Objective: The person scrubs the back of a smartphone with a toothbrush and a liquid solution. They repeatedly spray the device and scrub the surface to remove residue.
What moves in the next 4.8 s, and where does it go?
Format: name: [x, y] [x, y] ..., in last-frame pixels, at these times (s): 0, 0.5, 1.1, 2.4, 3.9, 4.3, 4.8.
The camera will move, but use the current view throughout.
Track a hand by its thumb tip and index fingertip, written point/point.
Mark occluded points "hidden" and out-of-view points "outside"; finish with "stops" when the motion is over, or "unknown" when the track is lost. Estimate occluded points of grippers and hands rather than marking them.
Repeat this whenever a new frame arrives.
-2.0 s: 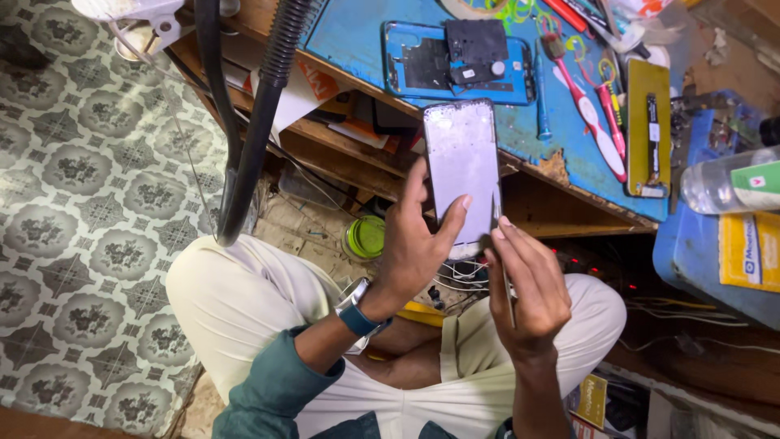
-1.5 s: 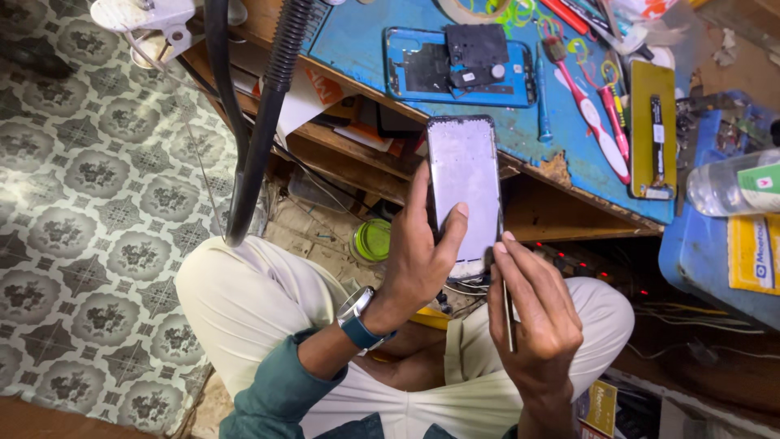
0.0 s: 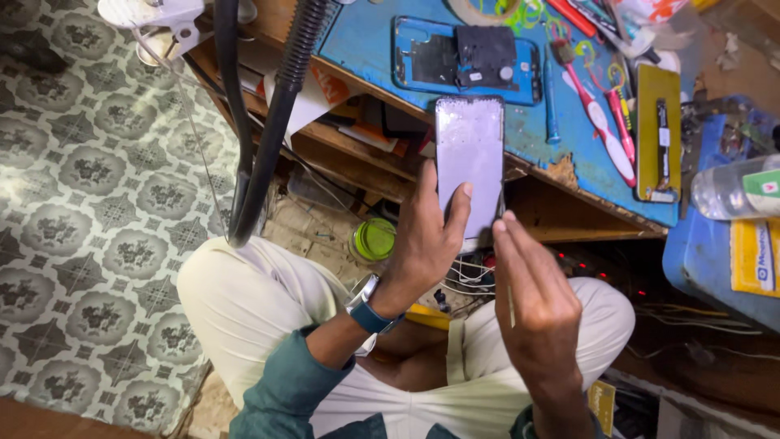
smartphone with pale exposed panel: [469, 168] [482, 169] [485, 150] [473, 148] stops
thin metal scraping tool: [507, 262] [524, 269] [507, 227] [512, 237] [515, 237] [513, 228] [512, 251]
left hand: [470, 186]/[454, 171] [487, 194]/[479, 189] [489, 181]/[438, 93] [482, 174]/[430, 81] stops
right hand: [505, 241]/[504, 216] [515, 243]/[518, 216] [505, 227]/[507, 201] stops

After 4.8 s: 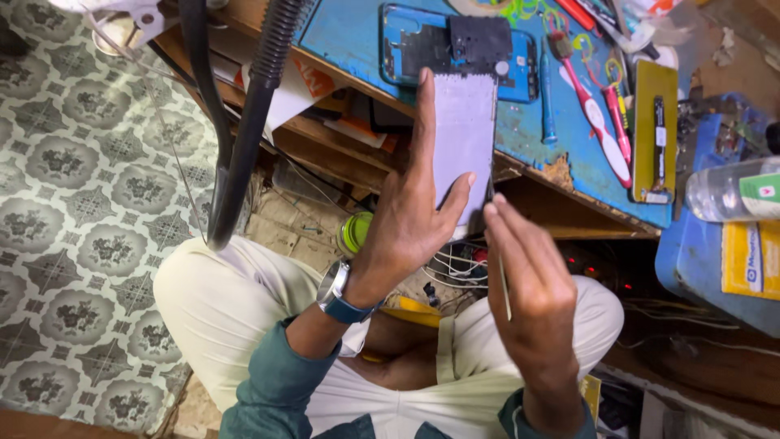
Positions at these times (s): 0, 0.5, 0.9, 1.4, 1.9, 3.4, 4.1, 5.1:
smartphone with pale exposed panel: [463, 150] [463, 149] [460, 153] [461, 158] [461, 152] [462, 151] [463, 153] [466, 176]
thin metal scraping tool: [501, 256] [500, 231] [498, 201] [503, 273] [514, 233] [496, 251] [502, 222] [506, 230]
left hand: [469, 176]/[415, 72] [469, 178]/[414, 75] [469, 179]/[413, 85] [470, 178]/[408, 80] [469, 181]/[409, 84] [471, 176]/[410, 80] [472, 176]/[414, 87] [474, 202]/[421, 119]
right hand: [495, 227]/[495, 198] [493, 203]/[493, 173] [494, 185]/[496, 154] [499, 247]/[502, 226] [509, 220]/[511, 197] [493, 219]/[497, 195] [496, 206]/[501, 180] [500, 205]/[504, 180]

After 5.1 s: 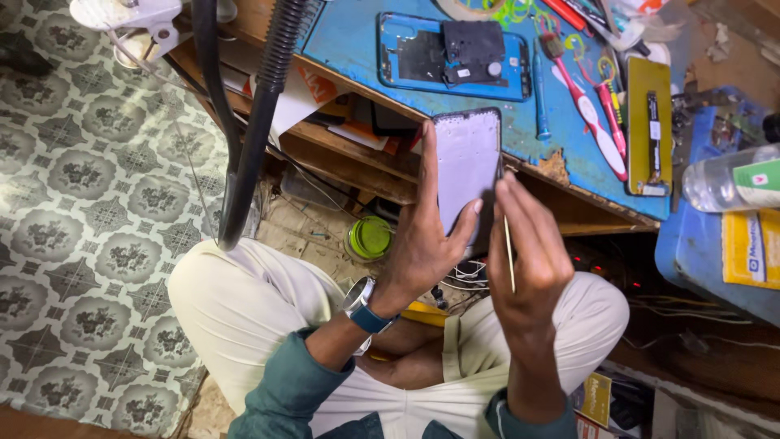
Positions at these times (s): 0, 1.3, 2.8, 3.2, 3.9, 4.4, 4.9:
smartphone with pale exposed panel: [466, 178] [461, 178] [452, 184] [454, 183] [452, 186] [449, 184] [460, 189]
thin metal scraping tool: [506, 229] [500, 217] [536, 153] [536, 157] [537, 154] [534, 153] [528, 204]
left hand: [475, 203]/[421, 124] [471, 207]/[415, 129] [451, 206]/[431, 111] [449, 206]/[431, 112] [451, 206]/[432, 113] [450, 207]/[429, 114] [461, 211]/[429, 119]
right hand: [500, 206]/[502, 181] [496, 200]/[499, 172] [541, 166]/[531, 150] [538, 171]/[524, 151] [544, 176]/[527, 151] [545, 180]/[525, 154] [519, 178]/[516, 155]

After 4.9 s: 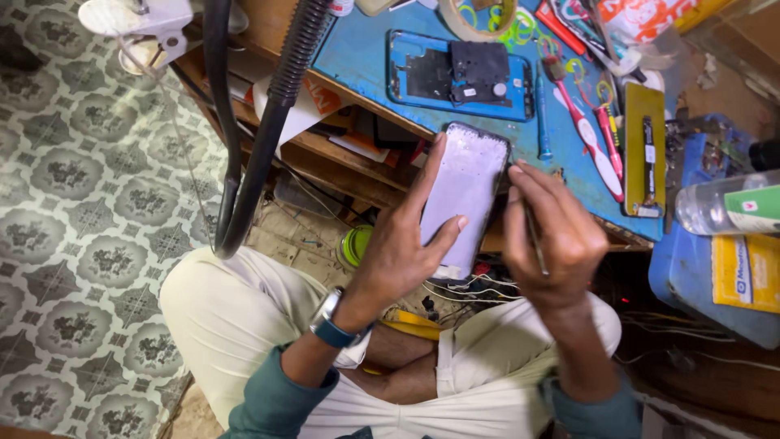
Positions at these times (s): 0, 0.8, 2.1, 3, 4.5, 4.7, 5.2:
thin metal scraping tool: [528, 217] [576, 213] [547, 121] stops
pink and white toothbrush: [585, 128] [585, 128] [634, 108] [500, 295] [491, 296] [494, 310] [495, 300]
left hand: [463, 221]/[436, 132] [473, 222]/[436, 144] [461, 216]/[439, 160] [464, 216]/[438, 164] stops
right hand: [520, 192]/[518, 170] [556, 190]/[560, 171] [654, 161]/[670, 107] [519, 332]/[508, 268] [512, 341]/[504, 278] [510, 349]/[505, 294] [525, 331]/[517, 280]

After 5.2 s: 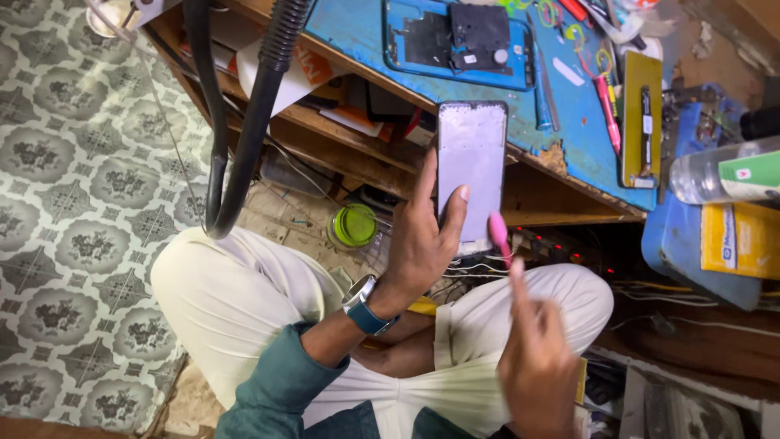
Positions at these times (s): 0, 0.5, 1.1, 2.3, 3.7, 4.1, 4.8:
thin metal scraping tool: [548, 90] [561, 84] [689, 123] [611, 114] [555, 246] [506, 248] [502, 230]
pink and white toothbrush: [514, 276] [606, 126] stops
left hand: [464, 190]/[437, 142] [468, 190]/[433, 126] [462, 186]/[422, 120] stops
right hand: [527, 306]/[520, 255] [571, 113]/[582, 110] [713, 146]/[714, 138] [584, 101]/[611, 74] [550, 249]/[546, 234] [501, 248]/[500, 232] [498, 243]/[500, 218]

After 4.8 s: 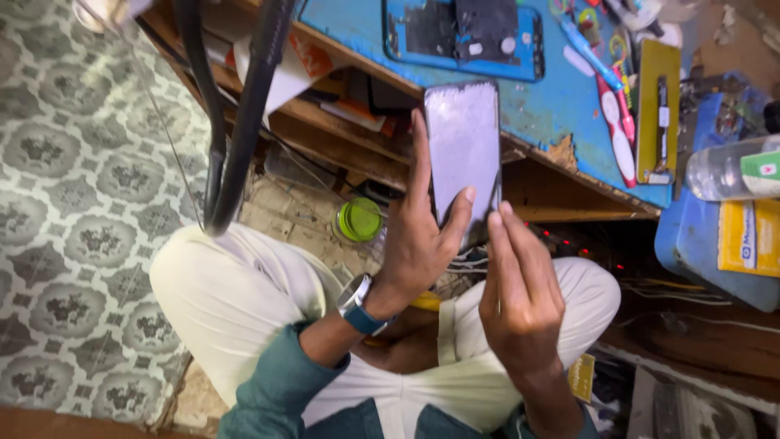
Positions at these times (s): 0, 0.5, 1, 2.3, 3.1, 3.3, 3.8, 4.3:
smartphone with pale exposed panel: [464, 161] [458, 163] [464, 160] [458, 167] [461, 169] [460, 169] [460, 170] [458, 199]
thin metal scraping tool: [498, 232] [495, 235] [496, 244] [508, 266] [565, 45] [555, 40] [757, 46] [700, 296]
left hand: [467, 192]/[409, 114] [465, 194]/[405, 115] [468, 191]/[407, 120] [459, 194]/[403, 114] [463, 193]/[403, 111] [463, 192]/[405, 112] [464, 194]/[413, 122] [469, 219]/[481, 175]
right hand: [497, 243]/[498, 217] [499, 245]/[493, 218] [494, 244]/[495, 222] [505, 230]/[497, 219] [536, 64]/[550, 49] [552, 54]/[570, 51] [751, 80]/[753, 62] [687, 239]/[689, 212]

